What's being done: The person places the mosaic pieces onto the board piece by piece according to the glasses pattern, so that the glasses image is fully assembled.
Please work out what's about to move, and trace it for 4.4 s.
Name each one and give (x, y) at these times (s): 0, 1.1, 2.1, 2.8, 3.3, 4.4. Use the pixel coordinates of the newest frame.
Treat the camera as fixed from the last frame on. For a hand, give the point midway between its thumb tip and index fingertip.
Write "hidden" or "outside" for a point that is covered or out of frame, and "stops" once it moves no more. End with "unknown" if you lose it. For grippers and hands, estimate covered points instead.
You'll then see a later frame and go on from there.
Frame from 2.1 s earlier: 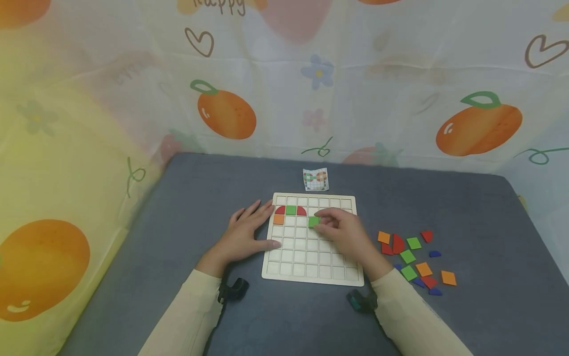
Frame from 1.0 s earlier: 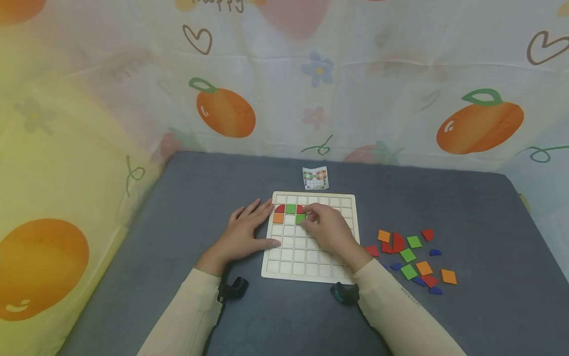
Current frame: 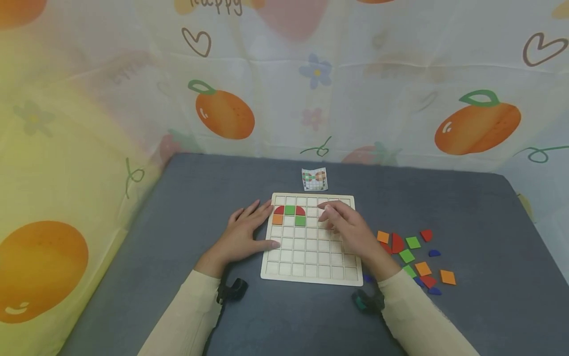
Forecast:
orange square tile: (382, 237) (382, 237) (386, 224) (369, 222) (355, 225) (312, 220)
right hand: (316, 209) (376, 218) (373, 222) (363, 222) (349, 226) (306, 221)

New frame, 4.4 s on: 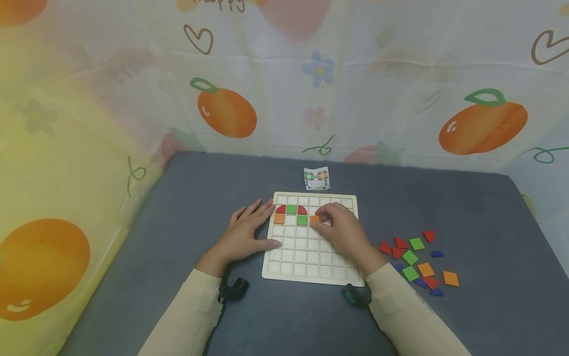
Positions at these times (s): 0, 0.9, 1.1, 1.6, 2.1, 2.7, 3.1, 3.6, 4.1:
green square tile: (417, 244) (417, 244) (417, 244) (417, 244) (417, 244) (417, 244) (417, 243) (421, 241) (412, 227)
right hand: (308, 220) (311, 213) (317, 211) (352, 209) (397, 211) (423, 219) (404, 241) (408, 240) (403, 224)

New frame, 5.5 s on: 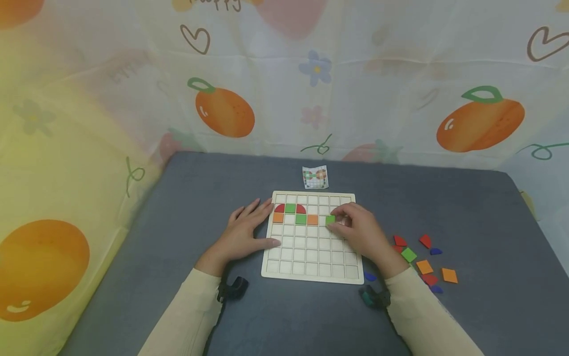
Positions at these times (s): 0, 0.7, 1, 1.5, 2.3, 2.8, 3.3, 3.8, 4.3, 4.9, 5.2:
orange square tile: (425, 267) (425, 267) (425, 267) (425, 267) (425, 267) (425, 267) (425, 267) (425, 267) (425, 267) (430, 255) (423, 243)
right hand: (325, 221) (317, 221) (317, 221) (316, 221) (326, 212) (357, 209) (391, 215) (421, 233) (413, 261) (414, 255) (410, 240)

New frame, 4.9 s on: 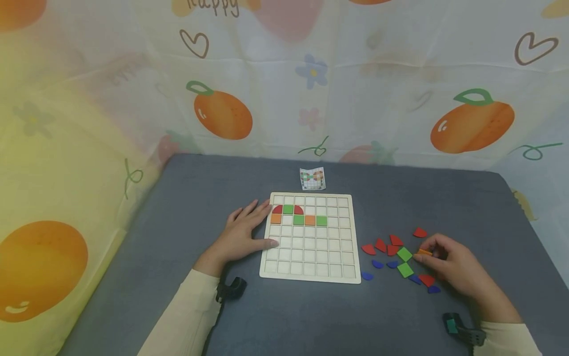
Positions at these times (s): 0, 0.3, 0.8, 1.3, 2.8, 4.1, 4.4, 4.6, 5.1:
orange square tile: (425, 253) (418, 241) (385, 238) (360, 227) (345, 222) stops
red quarter-circle tile: (420, 233) (420, 233) (420, 233) (420, 233) (420, 233) (420, 233) (418, 232) (420, 229) (398, 213)
right hand: (410, 253) (406, 239) (376, 237) (354, 227) (339, 221) (412, 222) (413, 231) (409, 232) (385, 215)

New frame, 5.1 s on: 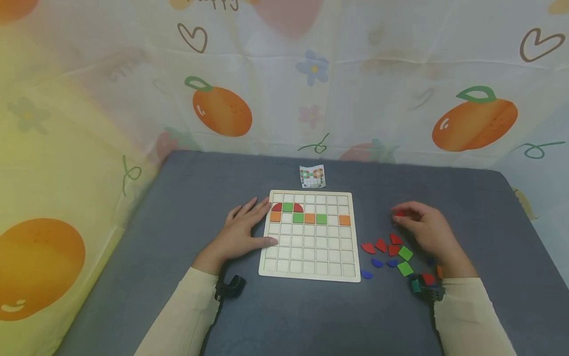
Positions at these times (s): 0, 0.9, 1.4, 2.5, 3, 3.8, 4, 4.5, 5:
red quarter-circle tile: (399, 213) (338, 211) (324, 209) stops
red quarter-circle tile: (369, 248) (369, 248) (369, 248) (369, 248) (369, 248) (369, 248) (369, 248) (368, 246) (371, 234)
right hand: (385, 214) (334, 210) (321, 206) (317, 205) (324, 195) (363, 206) (365, 216) (360, 245) (362, 236)

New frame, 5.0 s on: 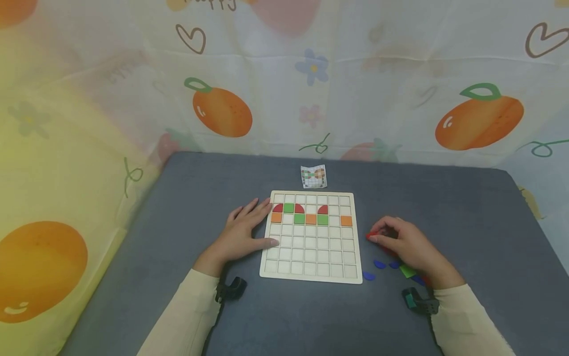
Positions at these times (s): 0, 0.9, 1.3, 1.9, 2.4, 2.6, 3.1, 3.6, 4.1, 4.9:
red quarter-circle tile: (373, 234) (383, 218) (376, 215) (355, 211) (345, 210) stops
right hand: (364, 236) (371, 218) (364, 216) (349, 210) (341, 208) (340, 207) (341, 206) (355, 205) (384, 210) (404, 226)

